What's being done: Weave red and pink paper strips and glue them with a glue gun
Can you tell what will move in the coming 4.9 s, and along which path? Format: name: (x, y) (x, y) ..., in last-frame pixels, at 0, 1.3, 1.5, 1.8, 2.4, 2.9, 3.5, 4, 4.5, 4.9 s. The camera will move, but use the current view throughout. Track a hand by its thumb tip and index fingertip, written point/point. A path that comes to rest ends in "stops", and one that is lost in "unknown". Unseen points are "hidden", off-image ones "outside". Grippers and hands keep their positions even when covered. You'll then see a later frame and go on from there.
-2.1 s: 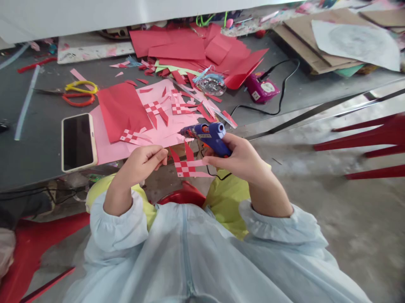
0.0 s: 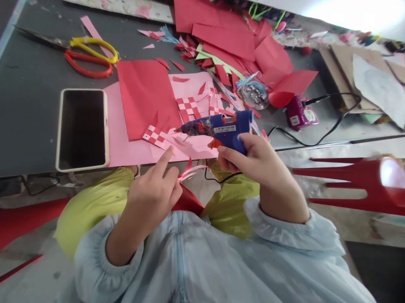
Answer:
blue hot glue gun: (226, 130) (218, 127) (217, 127) (226, 125) (247, 126) (230, 123) (234, 121) stops
red and pink woven paper fish: (184, 175) (181, 173) (181, 173) (181, 172) (190, 171) (194, 165) (193, 164) (182, 127) (179, 129) (179, 129)
left hand: (172, 178)/(172, 182) (169, 179)/(169, 184) (169, 179)/(169, 185) (170, 178)/(170, 183) (176, 170)/(172, 175) (186, 165)/(174, 173) (185, 167)/(182, 169) (167, 155)/(169, 144) (171, 156)/(173, 139) (177, 156)/(173, 135)
right hand: (211, 150)/(224, 158) (214, 136)/(221, 161) (213, 136)/(217, 157) (225, 134)/(226, 158) (253, 147)/(257, 127) (232, 139)/(235, 127) (196, 157)/(195, 156) (191, 119)/(196, 122) (187, 120)/(191, 122) (188, 121)/(192, 124)

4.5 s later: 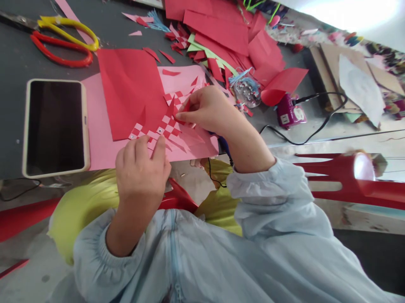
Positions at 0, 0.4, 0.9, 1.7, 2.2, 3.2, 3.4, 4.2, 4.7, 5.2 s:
left hand: (160, 158)/(163, 139) (167, 157)/(162, 134) (169, 156)/(163, 133) (169, 155)/(164, 132) (170, 155)/(164, 134) (165, 157)/(160, 138) (164, 155)/(156, 135) (161, 164)/(160, 162) (164, 176)/(168, 169) (140, 140)/(130, 130)
right hand: (178, 118)/(181, 121) (178, 120)/(182, 123) (176, 120)/(179, 123) (187, 112)/(182, 112) (178, 131)/(169, 138) (177, 135)/(167, 136) (177, 134)/(167, 134) (176, 134)/(168, 135) (174, 134)/(168, 135) (177, 137)/(161, 129)

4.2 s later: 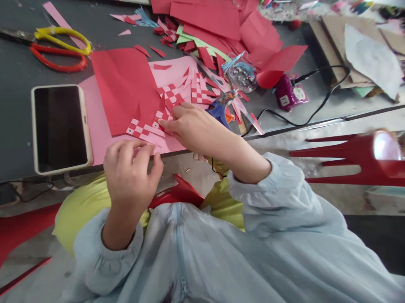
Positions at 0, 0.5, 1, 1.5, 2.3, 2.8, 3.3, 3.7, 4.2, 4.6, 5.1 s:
red and pink woven paper fish: (161, 119) (161, 119) (156, 120) (158, 119) (159, 117) (159, 118) (166, 121) (173, 137) (165, 135) (166, 132) (177, 136)
red and pink woven paper fish: (137, 130) (137, 130) (137, 130) (137, 130) (134, 125) (134, 122) (139, 138) (149, 149) (140, 149) (141, 145) (149, 146)
left hand: (158, 156)/(157, 154) (163, 168)/(166, 161) (137, 136)/(127, 127) (141, 130)/(128, 121) (133, 128)/(124, 113) (133, 127)/(126, 111) (140, 139)/(127, 130) (152, 154)/(140, 143) (145, 153)/(131, 143) (145, 150)/(131, 141) (151, 152)/(140, 144)
right hand: (171, 127)/(165, 129) (170, 127)/(165, 129) (173, 129)/(157, 124) (171, 136)/(153, 123) (172, 134)/(156, 126) (174, 132)/(155, 120) (172, 167)/(162, 168) (164, 161)/(159, 161) (176, 163)/(174, 164) (177, 174)/(198, 188) (181, 155)/(186, 150)

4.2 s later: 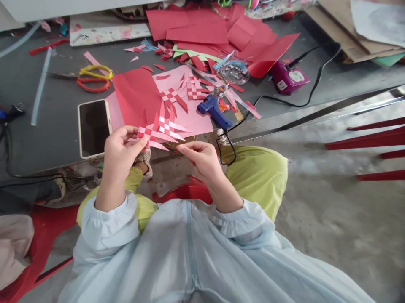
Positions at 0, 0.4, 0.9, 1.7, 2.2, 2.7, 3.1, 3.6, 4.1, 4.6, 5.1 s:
red and pink woven paper fish: (166, 125) (167, 123) (175, 125) (171, 130) (166, 129) (159, 125) (158, 121) stops
red and pink woven paper fish: (147, 136) (148, 133) (154, 133) (159, 134) (155, 131) (148, 131) (153, 139) (157, 136) stops
left hand: (151, 139)/(141, 134) (151, 136)/(141, 132) (155, 137)/(147, 133) (163, 140)/(155, 132) (158, 136)/(147, 126) (153, 133)/(137, 121) (137, 138)/(135, 140) (155, 141)/(157, 139) (158, 143)/(158, 144) stops
right hand: (176, 145)/(177, 150) (180, 158)/(199, 169) (179, 139)/(184, 136) (178, 130)/(175, 132) (174, 122)/(172, 124) (162, 112)/(161, 120) (171, 123)/(169, 129) (173, 131)/(163, 129) (171, 136)/(162, 135) (170, 136)/(158, 134) (175, 136)/(163, 134)

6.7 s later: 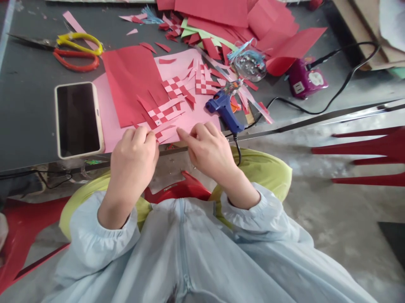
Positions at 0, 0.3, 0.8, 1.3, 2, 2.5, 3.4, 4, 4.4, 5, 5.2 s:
red and pink woven paper fish: (158, 116) (158, 119) (153, 122) (153, 125) (157, 124) (157, 125) (156, 122) (141, 96) (130, 87) (132, 89) (126, 87)
red and pink woven paper fish: (158, 136) (156, 137) (147, 137) (144, 139) (155, 144) (157, 143) (153, 134) (121, 118) (107, 116) (110, 118) (105, 117)
left hand: (155, 144)/(154, 141) (147, 148)/(152, 146) (138, 139)/(143, 139) (135, 141)/(142, 139) (151, 149)/(161, 137) (152, 149)/(160, 136) (149, 139)/(157, 130) (122, 109)/(127, 109) (110, 103)/(107, 113) (115, 105)/(109, 115) (111, 105)/(103, 112)
right hand: (190, 141)/(176, 131) (199, 135)/(186, 131) (179, 130)/(178, 120) (172, 117)/(167, 119) (186, 125)/(182, 132) (238, 125)/(241, 142) (225, 141)/(225, 153) (176, 162)/(185, 170) (178, 158)/(182, 159) (149, 124)/(148, 122) (155, 132)/(153, 137)

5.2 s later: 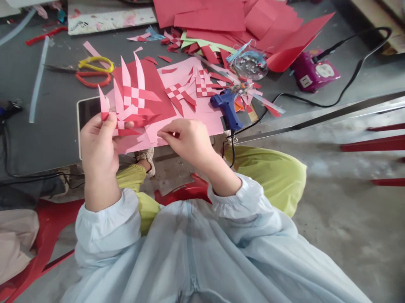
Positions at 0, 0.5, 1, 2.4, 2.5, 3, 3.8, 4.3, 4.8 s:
blue hot glue gun: (225, 101) (225, 101) (225, 101) (225, 101) (225, 101) (225, 101) (225, 101) (224, 101) (253, 91)
red and pink woven paper fish: (134, 97) (126, 93) (147, 101) (158, 110) (156, 109) (164, 115) (166, 120) stops
red and pink woven paper fish: (116, 123) (110, 121) (127, 126) (135, 131) (133, 130) (160, 133) (167, 141) stops
left hand: (121, 113)/(115, 119) (112, 110)/(109, 116) (132, 115)/(124, 122) (138, 122)/(134, 128) (134, 119)/(134, 126) (164, 135)/(164, 121) (156, 130)/(162, 124) (164, 132)/(167, 125) (165, 127)/(165, 133)
right hand: (161, 134)/(159, 139) (191, 180)/(189, 184) (177, 143)/(174, 137) (205, 125)/(197, 133) (193, 138)/(193, 146) (179, 168)/(187, 172) (225, 115)/(236, 108) (222, 115)/(232, 105) (248, 110)/(249, 95)

